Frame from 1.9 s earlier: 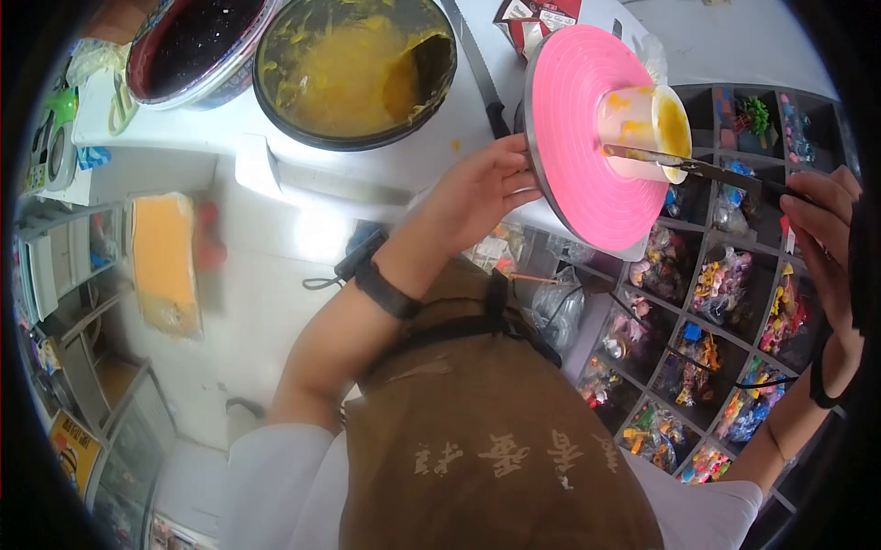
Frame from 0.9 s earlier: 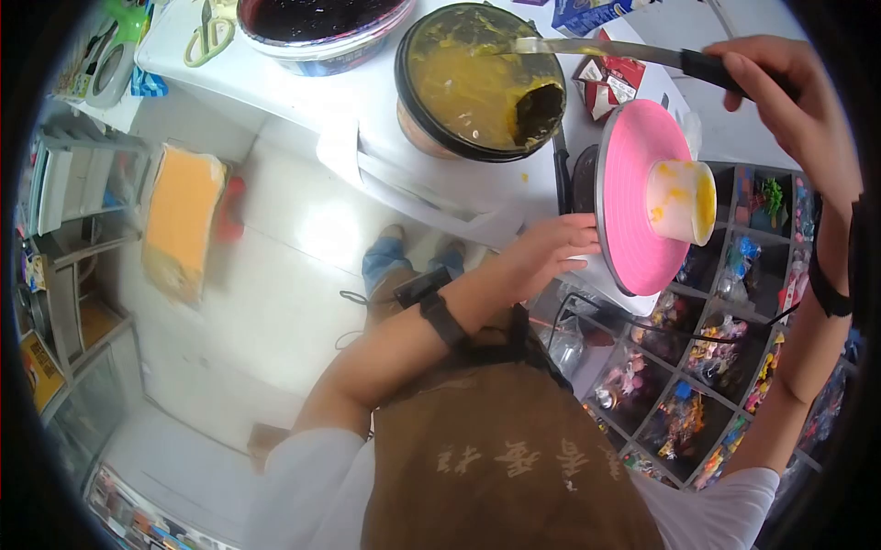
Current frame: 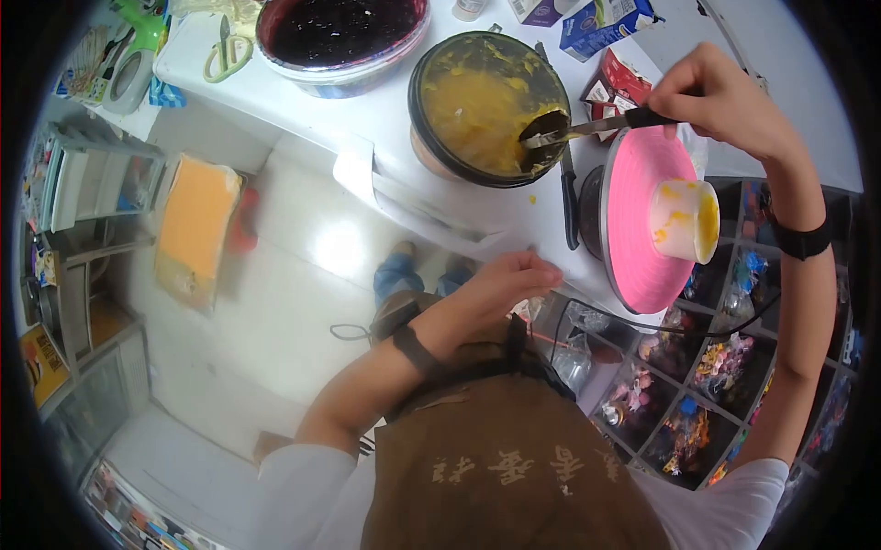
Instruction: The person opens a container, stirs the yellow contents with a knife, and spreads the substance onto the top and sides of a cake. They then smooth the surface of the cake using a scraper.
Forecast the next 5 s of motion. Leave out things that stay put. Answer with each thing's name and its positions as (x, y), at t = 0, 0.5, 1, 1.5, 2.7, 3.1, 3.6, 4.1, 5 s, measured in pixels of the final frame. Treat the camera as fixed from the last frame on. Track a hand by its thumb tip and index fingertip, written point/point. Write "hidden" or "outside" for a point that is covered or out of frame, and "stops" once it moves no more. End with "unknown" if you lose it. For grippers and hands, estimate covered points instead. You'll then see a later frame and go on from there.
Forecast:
black-handled icing spatula: (608, 124) (658, 148) (710, 191) (765, 275) (721, 334) (647, 348) (633, 354) (641, 353) (619, 354)
left hand: (547, 277)/(552, 274) (584, 274)/(587, 273) (594, 267)/(604, 255) (592, 240)/(607, 232) (587, 229)/(603, 225) (600, 269)/(607, 259) (602, 293)/(611, 282) (604, 283)/(615, 275) (600, 291)/(610, 289)
right hand: (660, 107)/(668, 120) (740, 145)/(727, 153) (787, 214)/(772, 213) (822, 317)/(825, 292) (767, 390)/(764, 377) (658, 402)/(660, 389) (642, 401)/(643, 390) (655, 400)/(649, 389) (644, 393)/(643, 383)

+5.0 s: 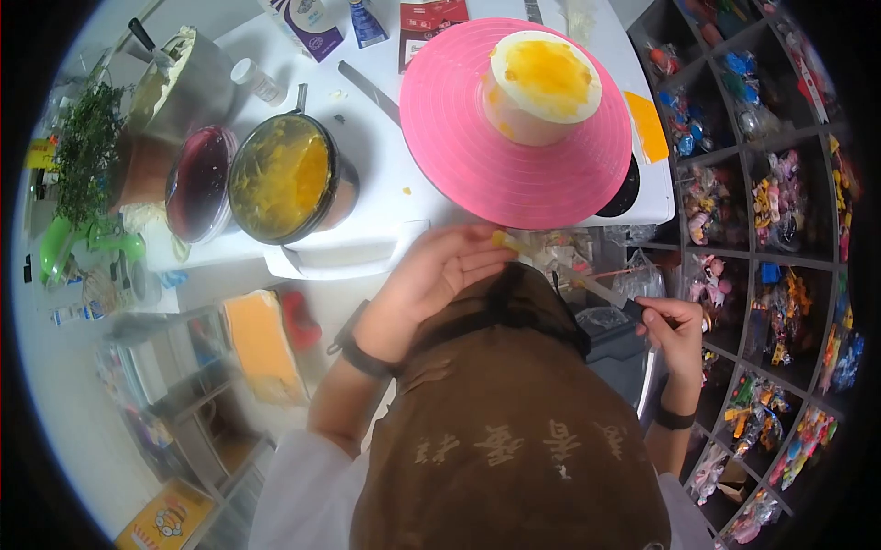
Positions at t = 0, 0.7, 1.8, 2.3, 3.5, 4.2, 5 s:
black-handled icing spatula: (585, 282) (558, 275) (531, 259) (535, 271) (280, 181) (430, 129) (682, 82)
left hand: (469, 244)/(492, 231) (422, 248)/(437, 232) (434, 234)/(426, 217) (417, 227)/(414, 224) (483, 241)/(487, 226) (472, 232)/(473, 214) (412, 186)/(427, 153)
right hand: (646, 313)/(639, 300) (631, 304)/(622, 290) (600, 313)/(590, 297) (599, 322)/(589, 306) (276, 163)/(277, 145) (490, 100)/(492, 108) (807, 133)/(788, 92)

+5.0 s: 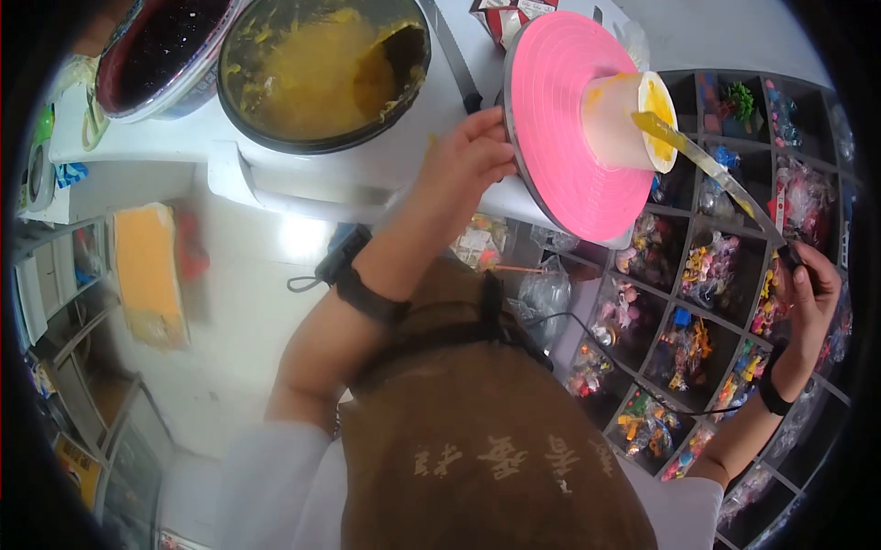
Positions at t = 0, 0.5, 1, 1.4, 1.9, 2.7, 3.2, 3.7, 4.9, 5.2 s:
black-handled icing spatula: (736, 190) (736, 173) (725, 197) (720, 183) (746, 176) (483, 31) (535, 61) (698, 130) (729, 203) (585, 152)
left hand: (504, 148)/(513, 116) (508, 159)/(527, 128) (506, 153)/(528, 129) (518, 173)/(541, 159) (490, 145)/(513, 125) (522, 224)/(542, 205) (510, 204)/(532, 191) (508, 180)/(529, 168) (502, 182)/(529, 165) (446, 212)/(450, 224)
right hand: (796, 270)/(797, 243) (808, 232)/(806, 211) (805, 249)/(802, 230) (800, 228)/(792, 214) (829, 269)/(828, 239) (567, 17)/(573, 2) (671, 70)/(651, 71) (795, 216)/(786, 187) (786, 303)/(782, 278) (639, 236)/(621, 209)

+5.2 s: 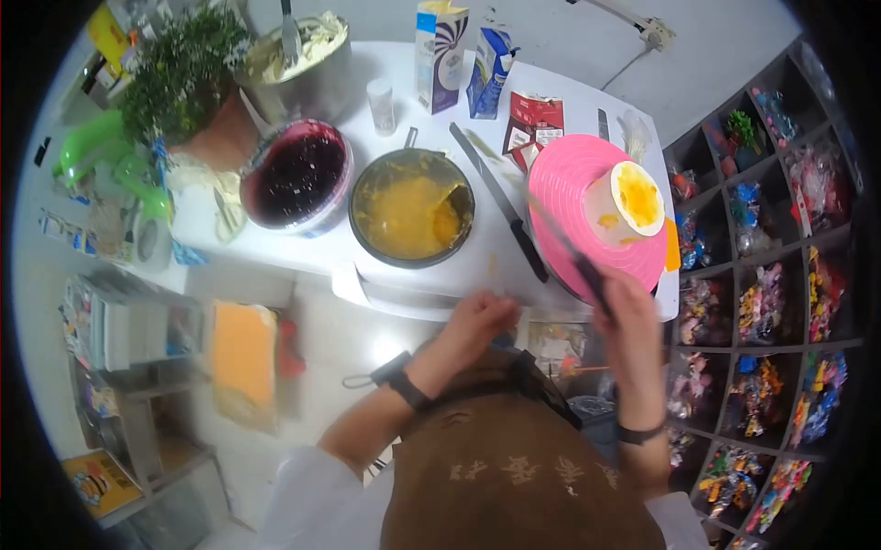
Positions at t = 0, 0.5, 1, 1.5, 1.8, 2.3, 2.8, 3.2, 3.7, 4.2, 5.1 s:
black-handled icing spatula: (564, 241) (446, 208) (451, 231) stops
pink cake turntable: (596, 220) (596, 220) (596, 220) (596, 220) (595, 232) (594, 231) (590, 232) stops
yellow scraper with clear plastic edge: (672, 246) (672, 246) (672, 246) (672, 255) (710, 276) (693, 231) (685, 227) (684, 231) (685, 233) stops
left hand: (501, 303)/(504, 311) (437, 375)/(432, 376) (404, 433)/(401, 422) (529, 381)/(530, 367) (584, 311)/(570, 272) (573, 312)/(571, 280) (592, 333)/(585, 292) (592, 334)/(590, 299) (573, 306)/(560, 269) (579, 350)/(595, 315) (597, 353)/(610, 321)
right hand: (608, 281)/(597, 268) (477, 274)/(494, 237) (722, 282)/(720, 281) (684, 263)/(679, 264) (709, 291)/(712, 284) (688, 261)/(692, 250) (679, 255)/(682, 248) (678, 256)/(680, 250) (678, 257)/(681, 248) (676, 261)/(681, 250) (672, 264)/(677, 254)

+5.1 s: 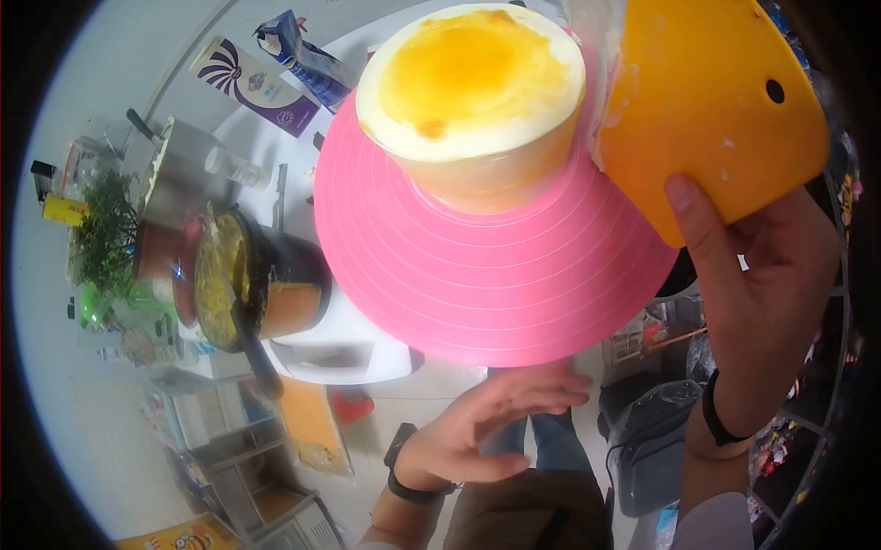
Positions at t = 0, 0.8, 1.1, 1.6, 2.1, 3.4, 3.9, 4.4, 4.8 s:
small white cake with yellow topping: (472, 104) (473, 105) (470, 103) (471, 103) (466, 108) (456, 104) (441, 104) (454, 103) (462, 103)
yellow scraper with clear plastic edge: (699, 107) (697, 116) (699, 121) (700, 127) (703, 130) (760, 216) (778, 227) (763, 209) (750, 193)
left hand: (518, 459)/(568, 375) (447, 421)/(438, 301) (451, 412)/(440, 298) (436, 396)/(419, 296) (454, 428)/(462, 307) (378, 422)/(409, 311) (336, 373)/(378, 290) (383, 403)/(420, 307) (376, 413)/(413, 313)
right hand: (680, 202)/(689, 163) (680, 209)/(694, 167) (683, 211)/(694, 170) (682, 209)/(696, 178) (684, 214)/(698, 178) (772, 303)/(784, 273) (793, 313)/(803, 280) (776, 304)/(782, 266) (765, 293)/(773, 247)

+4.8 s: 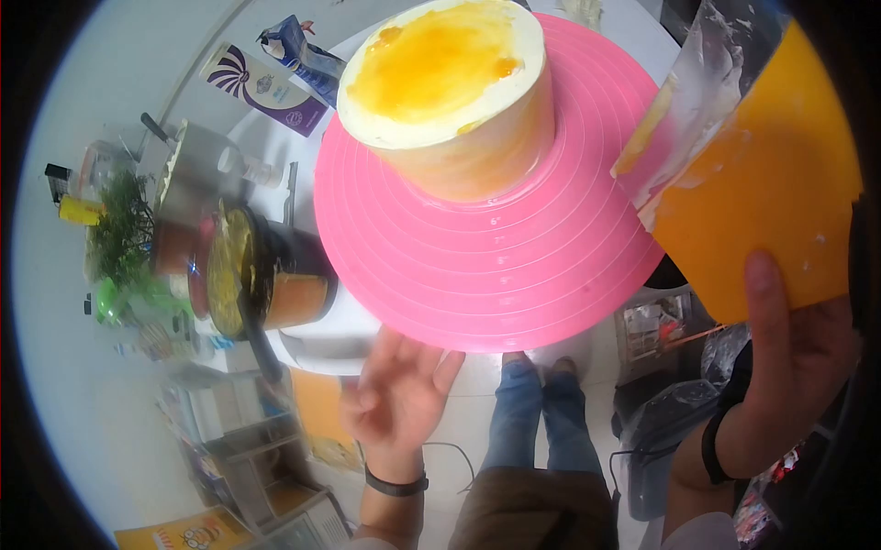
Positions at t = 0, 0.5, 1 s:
pink cake turntable: (493, 184) (481, 189) (475, 164)
yellow scraper with clear plastic edge: (743, 165) (726, 145) (812, 313)
left hand: (365, 397)/(407, 301) (405, 424)/(449, 303) (447, 426)/(469, 342)
right hand: (764, 275)/(774, 225) (746, 251)/(759, 195) (825, 376)/(822, 334)

